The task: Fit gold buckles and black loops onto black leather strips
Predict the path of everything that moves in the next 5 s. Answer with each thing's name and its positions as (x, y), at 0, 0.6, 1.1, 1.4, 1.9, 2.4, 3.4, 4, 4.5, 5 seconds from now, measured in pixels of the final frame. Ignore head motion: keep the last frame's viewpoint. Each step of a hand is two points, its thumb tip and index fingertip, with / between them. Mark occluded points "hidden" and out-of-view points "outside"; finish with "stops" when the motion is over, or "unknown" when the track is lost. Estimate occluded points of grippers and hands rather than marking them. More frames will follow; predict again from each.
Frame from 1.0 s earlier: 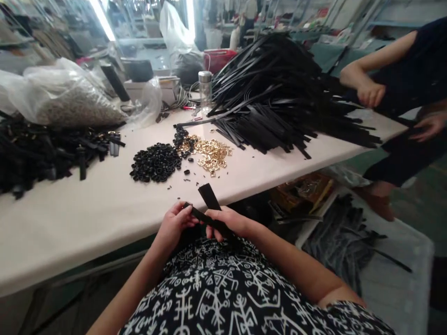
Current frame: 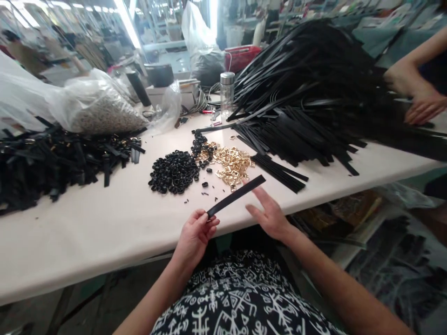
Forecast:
black leather strip: (236, 195) (229, 229) (236, 231) (239, 234) (240, 237) (237, 235) (240, 223) (239, 219) (255, 219) (244, 219)
small black loop: (205, 184) (205, 184) (205, 184) (205, 184) (205, 184) (205, 184) (205, 184) (205, 184) (206, 185) (236, 214)
left hand: (211, 215)/(205, 214) (222, 222)/(216, 222) (228, 228)/(220, 223) (230, 230)/(227, 222) (237, 241)/(243, 236) (227, 235)/(226, 228) (234, 222)/(227, 219) (232, 213)/(228, 213) (207, 186)/(209, 187) (241, 215)/(235, 211)
right hand: (251, 199)/(247, 181) (235, 234)/(249, 257) (237, 237)/(235, 228) (236, 239)/(236, 234) (237, 240)/(239, 239) (237, 238)/(238, 235) (248, 221)/(246, 209) (241, 222)/(240, 223) (250, 217)/(249, 219) (245, 219)/(244, 221)

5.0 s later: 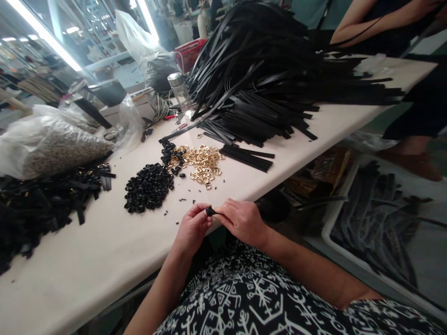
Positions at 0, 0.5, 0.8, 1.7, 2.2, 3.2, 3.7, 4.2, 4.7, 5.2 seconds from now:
black leather strip: (217, 213) (218, 226) (219, 234) (225, 218) (229, 216) (212, 214) (211, 221) (218, 215) (215, 213) (214, 214)
small black loop: (209, 211) (213, 225) hidden hidden hidden hidden hidden hidden hidden hidden
gold buckle: hidden hidden hidden hidden (191, 176) (194, 206) (199, 209) (207, 207) (208, 209) (213, 213)
left hand: (212, 211)/(208, 208) (213, 222)/(213, 221) (220, 238)/(216, 235) (202, 193)/(200, 193) (193, 179)/(189, 178) (195, 206)/(192, 204) (199, 207)/(194, 205) (205, 210)/(203, 211) (204, 212)/(203, 212) (209, 213)/(206, 212)
right hand: (215, 213)/(218, 215) (219, 227)/(222, 230) (221, 242)/(213, 226) (227, 221)/(224, 226) (228, 217)/(230, 225) (213, 216)/(217, 225) (210, 224)/(217, 230) (213, 216)/(218, 223) (218, 220)/(218, 226) (219, 221)/(220, 228)

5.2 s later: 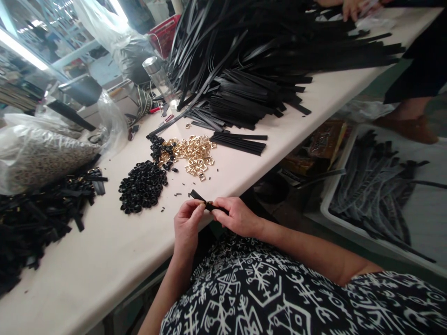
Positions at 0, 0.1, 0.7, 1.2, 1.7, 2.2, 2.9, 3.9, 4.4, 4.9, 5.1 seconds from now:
black leather strip: (210, 205) (211, 207) (206, 206) (207, 205) (209, 228) (203, 182) (210, 150) (208, 153) (208, 155) (204, 158) (204, 157)
small black loop: hidden hidden hidden hidden hidden (204, 178) (213, 159) (212, 161) (211, 163) (208, 166) (209, 166)
gold buckle: (208, 204) (209, 206) (207, 206) (210, 202) (212, 223) (200, 192) hidden hidden hidden hidden hidden
gold buckle: hidden hidden hidden hidden hidden hidden hidden (197, 172) (187, 175) (185, 182) (184, 181)
left hand: (204, 205)/(202, 204) (204, 205)/(197, 196) (204, 205)/(200, 201) (204, 208)/(207, 200) (211, 223)/(209, 220) (201, 194)/(200, 193) (194, 185)/(194, 183) (195, 173)/(193, 171) (190, 176)/(188, 178) (183, 179)/(183, 181) (173, 168)/(174, 167)
right hand: (215, 211)/(216, 218) (215, 212)/(216, 218) (213, 214)/(211, 219) (209, 208)/(217, 212) (215, 223)/(227, 225) (209, 188)/(208, 181) (213, 173)/(213, 179) (216, 176)/(218, 181) (213, 177)/(218, 182) stops

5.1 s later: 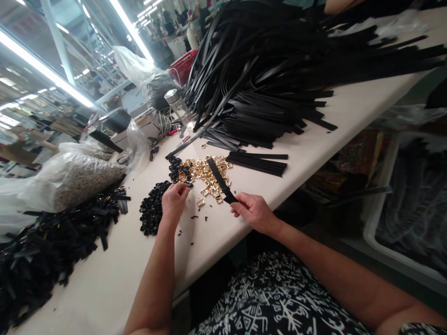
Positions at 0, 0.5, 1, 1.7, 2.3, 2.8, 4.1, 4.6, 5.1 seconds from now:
black leather strip: (221, 181) (222, 183) (200, 199) (204, 230) (207, 229) (210, 224) (165, 251) (107, 260) (116, 277)
small black loop: (226, 190) (225, 191) (207, 202) (210, 227) (210, 227) (214, 226) hidden hidden hidden
gold buckle: hidden hidden hidden hidden hidden hidden (202, 246) (119, 250) (124, 250)
left hand: (189, 190)/(190, 188) (197, 195)/(194, 192) (206, 220)/(199, 220) (214, 244)/(209, 234) (221, 246)/(219, 238) (218, 239)/(216, 234) (188, 237)/(194, 235) (117, 263)/(114, 260) unknown
right hand: (231, 204)/(235, 210) (229, 206)/(234, 211) (212, 219)/(216, 222) (223, 241)/(229, 248) (226, 246)/(220, 247) (223, 239)/(223, 244) (217, 237)/(217, 233) (241, 186)/(238, 186) (255, 162)/(255, 161)

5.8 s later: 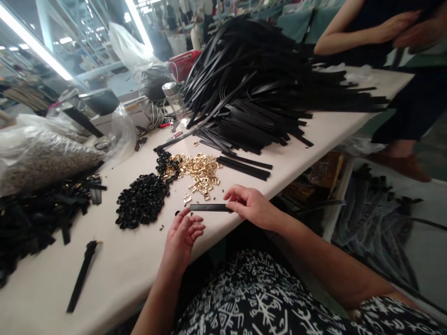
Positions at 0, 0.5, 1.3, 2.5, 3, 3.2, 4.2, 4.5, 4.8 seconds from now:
black leather strip: (211, 207) (216, 231) (220, 227) (210, 231) (221, 220) (212, 217) (209, 242) (208, 245) (212, 242)
small black loop: (177, 213) (177, 213) (177, 213) (177, 213) (176, 214) (187, 216) (204, 241) hidden hidden
left hand: (190, 216)/(190, 210) (203, 229)/(198, 228) (212, 251)/(214, 252) (195, 229)/(194, 224) (179, 217)/(181, 213) (184, 214)/(186, 213) (203, 242)/(203, 237) (212, 247)/(210, 245) (206, 244)/(204, 247)
right hand: (227, 204)/(225, 201) (215, 237)/(211, 229) (223, 232)/(221, 228) (209, 232)/(212, 233) (215, 219)/(218, 222) (206, 218)/(210, 221) (209, 244)/(205, 236) (212, 241)/(203, 229) (209, 247)/(207, 246)

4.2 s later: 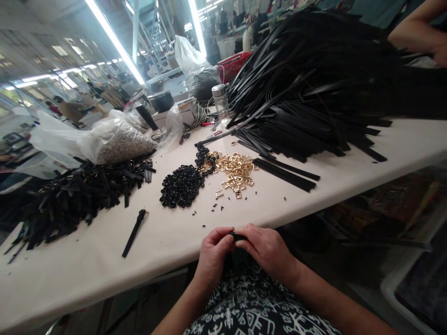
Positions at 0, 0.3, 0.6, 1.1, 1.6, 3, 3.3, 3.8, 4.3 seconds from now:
black leather strip: (238, 237) (237, 240) (240, 239) (253, 224) (255, 220) (245, 226) (243, 226) (246, 230) (239, 224)
gold buckle: (219, 194) (219, 194) (219, 194) (219, 194) (220, 187) (238, 220) (240, 224) (236, 225) (240, 222)
left hand: (233, 236)/(232, 231) (241, 243)/(238, 241) (234, 239)/(232, 240) (222, 198)/(221, 191) (219, 188)/(221, 188) (239, 226)/(236, 217) (242, 227)/(234, 222) (237, 225)/(232, 224) (242, 226)/(237, 223)
right hand: (239, 239)/(235, 231) (243, 237)/(234, 224) (237, 242)/(235, 240) (252, 228)/(251, 233) (254, 221)/(254, 229) (244, 231)/(238, 235) (241, 230)/(242, 237) (244, 233)/(242, 237) (245, 229)/(245, 235)

